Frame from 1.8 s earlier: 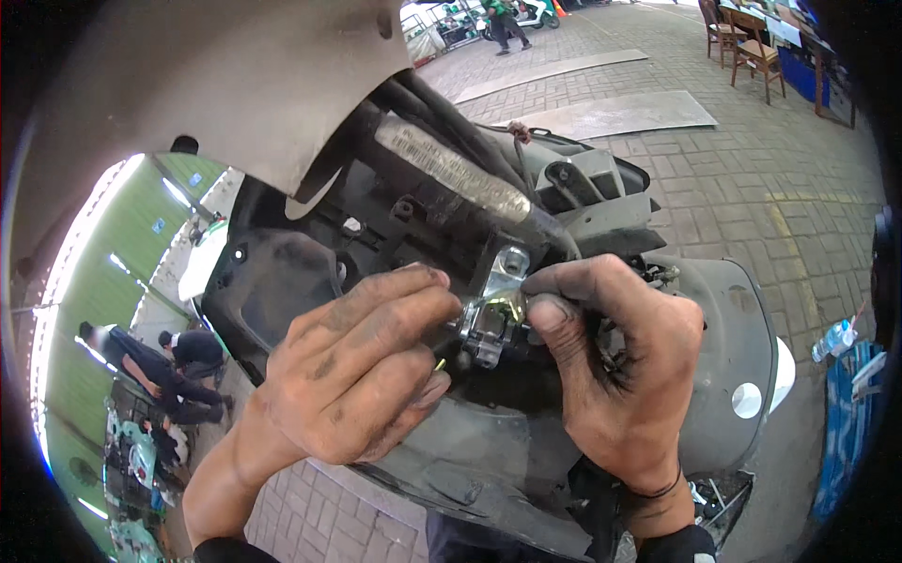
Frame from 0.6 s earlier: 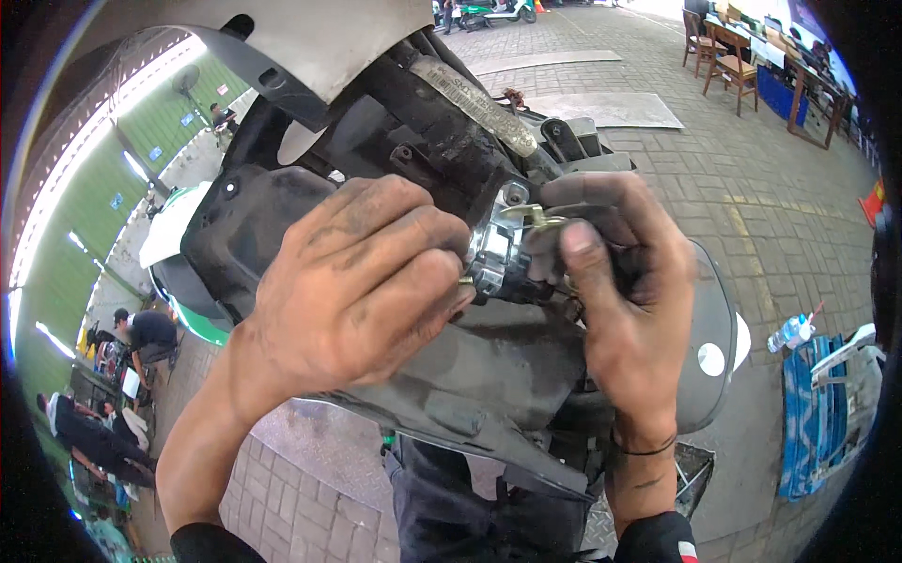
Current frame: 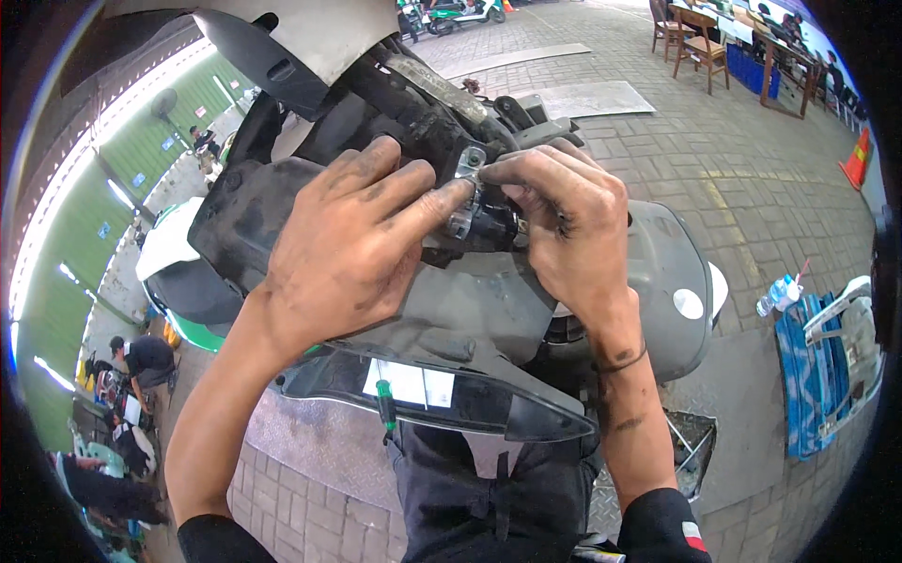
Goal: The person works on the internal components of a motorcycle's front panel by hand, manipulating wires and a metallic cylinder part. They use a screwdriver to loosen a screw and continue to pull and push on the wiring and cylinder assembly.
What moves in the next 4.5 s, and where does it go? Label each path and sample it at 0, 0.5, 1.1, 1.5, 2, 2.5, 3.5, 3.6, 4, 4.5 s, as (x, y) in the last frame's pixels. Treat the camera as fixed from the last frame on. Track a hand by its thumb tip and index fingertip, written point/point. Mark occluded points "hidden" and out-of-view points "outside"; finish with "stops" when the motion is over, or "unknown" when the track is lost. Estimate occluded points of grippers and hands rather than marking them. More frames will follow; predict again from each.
chrome ignition lock cylinder: (462, 208) (462, 202) (466, 208) (461, 206) (461, 209) (460, 208) (457, 200) (453, 206) (456, 198) (492, 214)
brass-coloured cable end bracket: (476, 179) (478, 175) (482, 176) (483, 175) (478, 187) (473, 192) (448, 199) (461, 195) (488, 153) (522, 164)
left hand: (407, 236)/(460, 186) (401, 231)/(457, 172) (418, 220)/(457, 164) (405, 215)/(447, 165) (397, 226)/(454, 173) (372, 217)/(453, 178) (400, 210)/(438, 172) (402, 209)/(442, 167) (404, 198)/(424, 182) (494, 184)/(502, 163)
right hand: (522, 186)/(504, 174) (514, 180)/(506, 158) (517, 178)/(516, 158) (516, 183)/(511, 165) (510, 203)/(516, 186) (497, 218)/(508, 200) (472, 233)/(491, 206) (482, 218)/(498, 195) (524, 159)/(515, 182) (532, 159)/(513, 173)

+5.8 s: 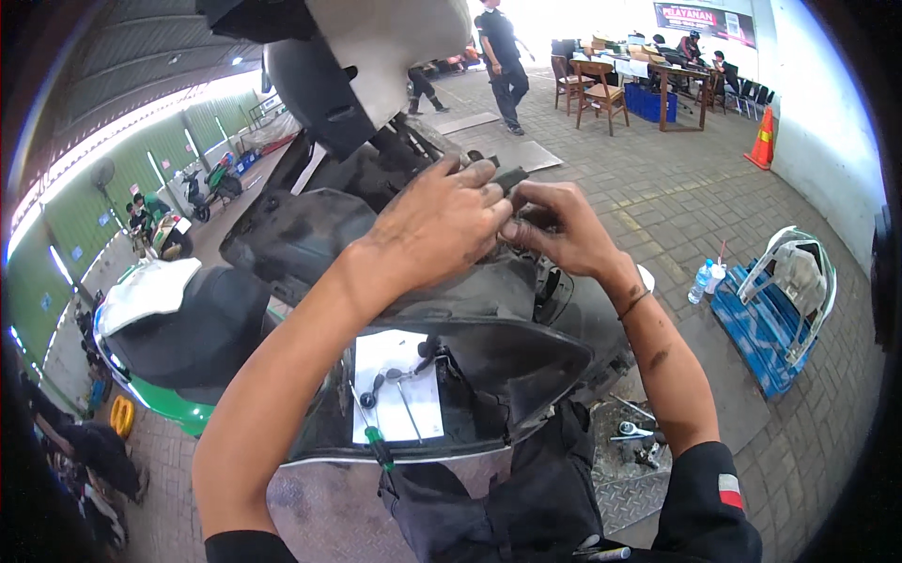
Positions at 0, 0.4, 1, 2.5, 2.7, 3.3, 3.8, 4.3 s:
chrome ignition lock cylinder: hidden hidden (498, 235) (460, 229) (461, 230) (453, 228) (457, 227) (463, 227)
brass-coloured cable end bracket: hidden hidden (499, 218) hidden hidden (467, 203) (472, 200) (484, 215)
left hand: (492, 232)/(493, 216) (487, 277)/(490, 254) (478, 235)/(485, 217) (439, 214)/(452, 199) (438, 221)/(447, 203) (434, 226)/(443, 202) (439, 220)/(450, 200) (451, 222)/(458, 202)
right hand: (502, 235)/(512, 210) (515, 260)/(525, 239) (509, 227)/(507, 216) (478, 216)/(469, 191) (480, 211)/(469, 191) (476, 214)/(478, 193) (481, 202)/(484, 184) (491, 219)/(491, 197)

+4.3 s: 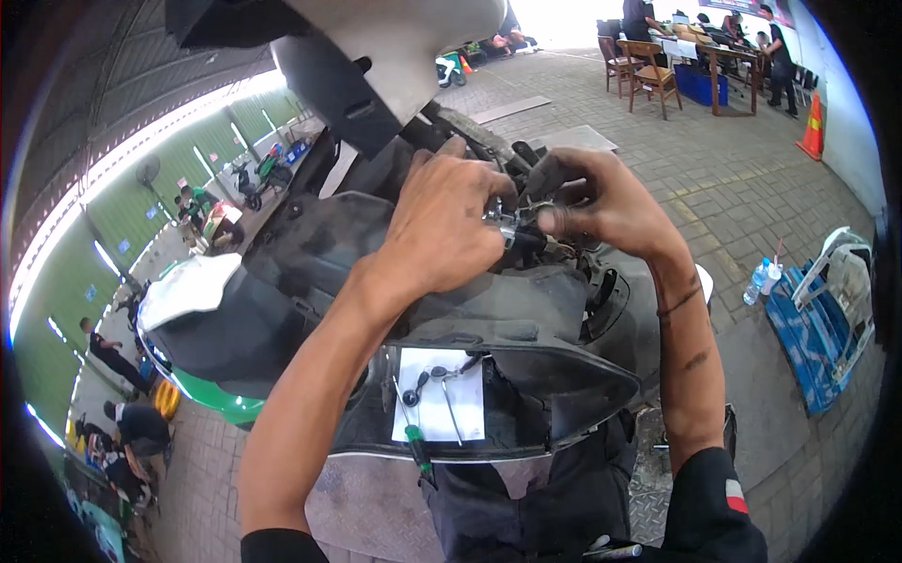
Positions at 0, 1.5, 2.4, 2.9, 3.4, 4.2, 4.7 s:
brass-coloured cable end bracket: (528, 215) (516, 222) (507, 231) (496, 240) (500, 244) (497, 240) (509, 244)
left hand: (492, 223)/(500, 200) (510, 237)/(500, 208) (494, 245)/(495, 209) (491, 264)/(487, 217) (496, 269)/(491, 220) (499, 266)/(494, 218) (505, 272)/(499, 220)
right hand: (537, 220)/(536, 194) (533, 239)/(532, 212) (537, 261)/(535, 240) (528, 268)/(533, 244) (538, 274)/(535, 254) (525, 278)/(528, 249) (534, 270)/(537, 232)

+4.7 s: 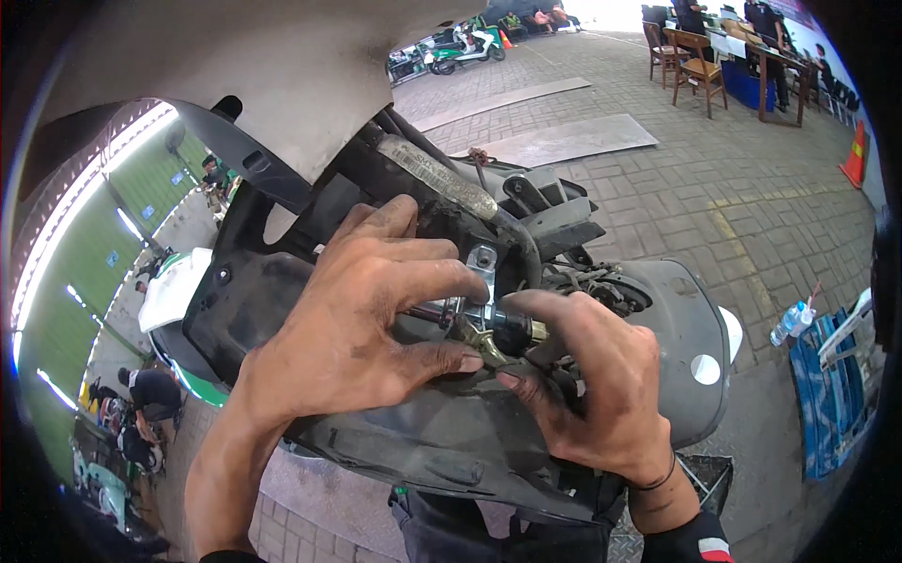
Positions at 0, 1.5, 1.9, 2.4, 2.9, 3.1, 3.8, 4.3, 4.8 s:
chrome ignition lock cylinder: (475, 307) (482, 312) (532, 314) (531, 323) (530, 332) (520, 331) (493, 317) (481, 338) (480, 257)
brass-coloured cable end bracket: (476, 338) (512, 314) (521, 326) (498, 342) (483, 346) (479, 348) (480, 344) (492, 349) (471, 317)
left hand: (466, 372)/(466, 303) (460, 345)/(465, 281) (472, 341)/(475, 292) (485, 332)/(474, 295) (453, 360)/(480, 299) (456, 366)/(482, 296) (443, 350)/(467, 291) (417, 354)/(468, 303) (429, 321)/(447, 238)
right hand: (506, 373)/(515, 330) (530, 292)/(508, 277) (539, 286)/(544, 281) (539, 325)/(564, 338) (544, 350)/(551, 357) (531, 355)/(541, 363) (521, 358)/(533, 339) (502, 363)/(517, 325) (696, 387)/(711, 360)

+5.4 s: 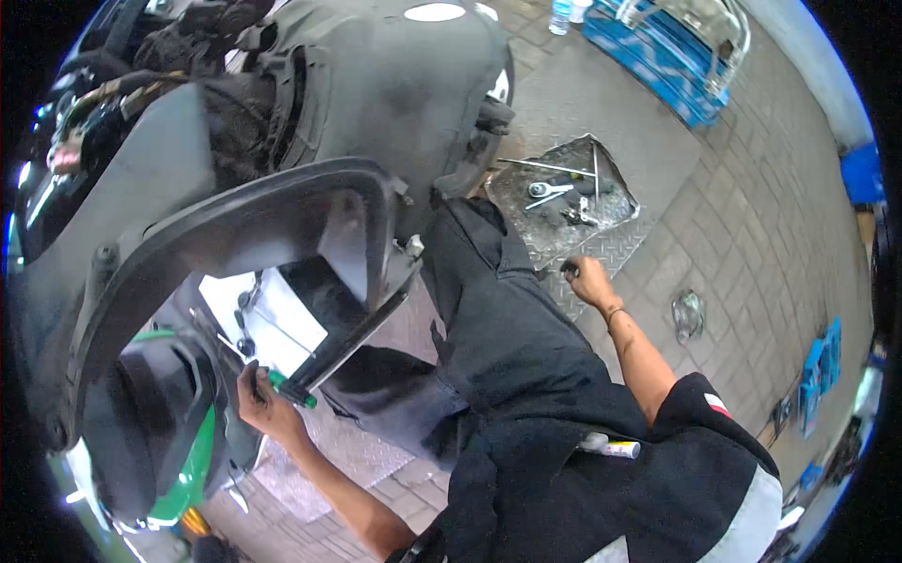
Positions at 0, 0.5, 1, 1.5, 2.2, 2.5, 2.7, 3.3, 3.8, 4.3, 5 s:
chrome ignition lock cylinder: hidden hidden hidden hidden (112, 273) (112, 273) (140, 238) (145, 198) (143, 204) (153, 210) (144, 224)
brass-coloured cable end bracket: (65, 155) (65, 155) (65, 155) (65, 155) (65, 155) (65, 155) (84, 196) (105, 158) (100, 168) (107, 163) (96, 157)
left hand: (256, 370)/(255, 364) (270, 319)/(266, 307) (276, 311)/(272, 299) (262, 324)/(252, 317) unknown
right hand: (567, 274)/(561, 268) (588, 295)/(584, 288) (602, 324)/(602, 313) (574, 194)/(568, 189) (571, 208)/(564, 198) (567, 155)/(561, 146) (573, 11)/(568, 10) unknown

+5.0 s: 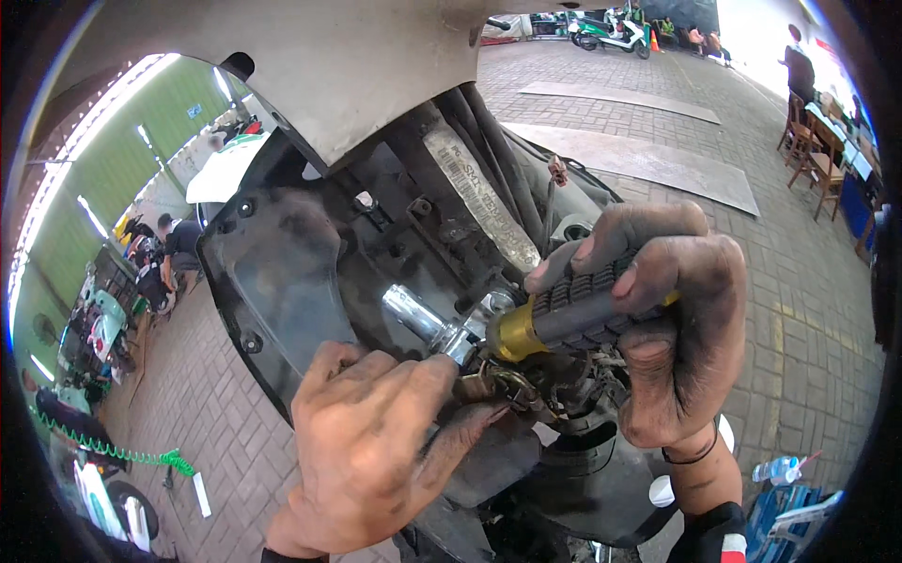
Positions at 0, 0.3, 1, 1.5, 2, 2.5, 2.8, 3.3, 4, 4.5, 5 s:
chrome ignition lock cylinder: (458, 335) (483, 334) (484, 338) (499, 336) (487, 340) (484, 342) (481, 342) (488, 342) (486, 339) (478, 336) (477, 325)
brass-coloured cable end bracket: (483, 384) (506, 388) (541, 385) (550, 374) (559, 364) (549, 370) (550, 368) (559, 367) (553, 369) (539, 368) (528, 358)
black and yellow screwdriver: (567, 317) (588, 315) (565, 322) (607, 307) (558, 314) (537, 317) (539, 323) (548, 328) (542, 324) (528, 329) (570, 332)
left hand: (480, 415)/(452, 380) (496, 415)/(467, 376) (490, 404)/(486, 372) (535, 409)/(516, 372) (545, 453)/(503, 371) (557, 455)/(503, 375) (550, 451)/(495, 369) (553, 452)/(496, 368) (551, 444)/(498, 377) (519, 409)/(494, 382) (500, 382)/(479, 391)
right hand: (639, 373)/(630, 269) (610, 388)/(635, 308) (619, 359)/(662, 297) (691, 320)/(690, 248) (655, 335)/(639, 269) (582, 352)/(617, 296) (601, 371)/(650, 307) (602, 371)/(659, 317) (575, 389)/(640, 321) (553, 380)/(604, 317) (625, 348)/(617, 339)

